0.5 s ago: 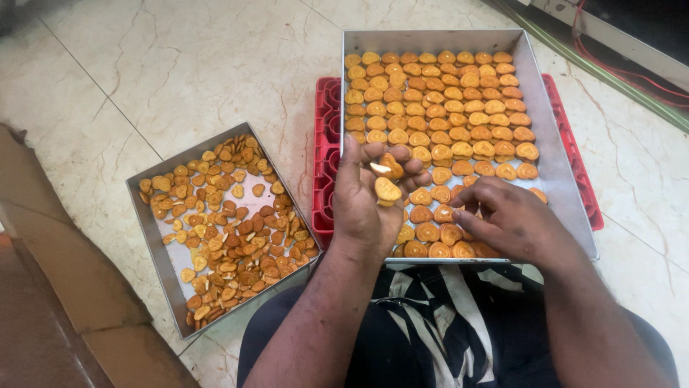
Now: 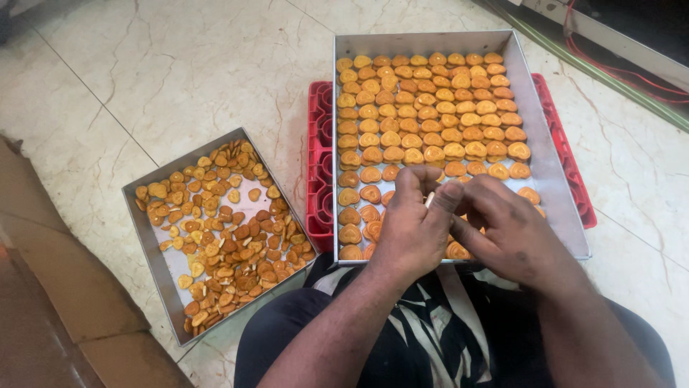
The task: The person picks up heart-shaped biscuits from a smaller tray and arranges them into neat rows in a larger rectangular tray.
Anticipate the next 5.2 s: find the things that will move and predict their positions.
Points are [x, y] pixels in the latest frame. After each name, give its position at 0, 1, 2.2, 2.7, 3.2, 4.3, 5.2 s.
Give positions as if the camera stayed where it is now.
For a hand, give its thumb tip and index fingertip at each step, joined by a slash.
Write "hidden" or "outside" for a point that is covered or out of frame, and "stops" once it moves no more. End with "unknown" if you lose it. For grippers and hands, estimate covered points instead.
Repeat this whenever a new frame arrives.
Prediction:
handful of heart-shaped biscuits: [430, 200] [416, 212] hidden hidden [418, 208] [453, 204] [442, 230]
left hand: [460, 186]/[433, 175] [420, 165]/[420, 174] [436, 171]/[431, 187] [443, 177]/[436, 191] [431, 171]/[429, 187] [440, 177]/[452, 166] [443, 186]/[453, 189]
right hand: [450, 222]/[450, 190] [475, 229]/[470, 219] [515, 186]/[508, 172] [497, 229]/[490, 217] [456, 242]/[452, 222] [447, 216]/[455, 193] [455, 219]/[454, 188]

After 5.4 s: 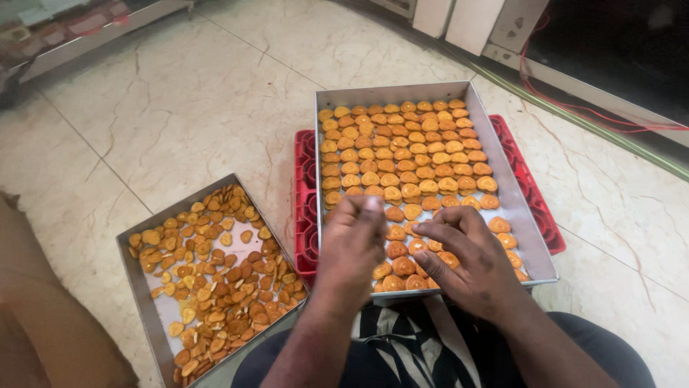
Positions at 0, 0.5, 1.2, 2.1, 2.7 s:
handful of heart-shaped biscuits: hidden hidden hidden [188, 253] [291, 176]
left hand: [372, 200]/[379, 207] [199, 262]/[202, 273] [211, 212]/[181, 207] [168, 240]/[180, 237] [299, 157]/[278, 141]
right hand: [417, 258]/[418, 229] [391, 265]/[400, 252] [424, 285]/[426, 261] [404, 263]/[409, 255] [433, 248]/[431, 232]

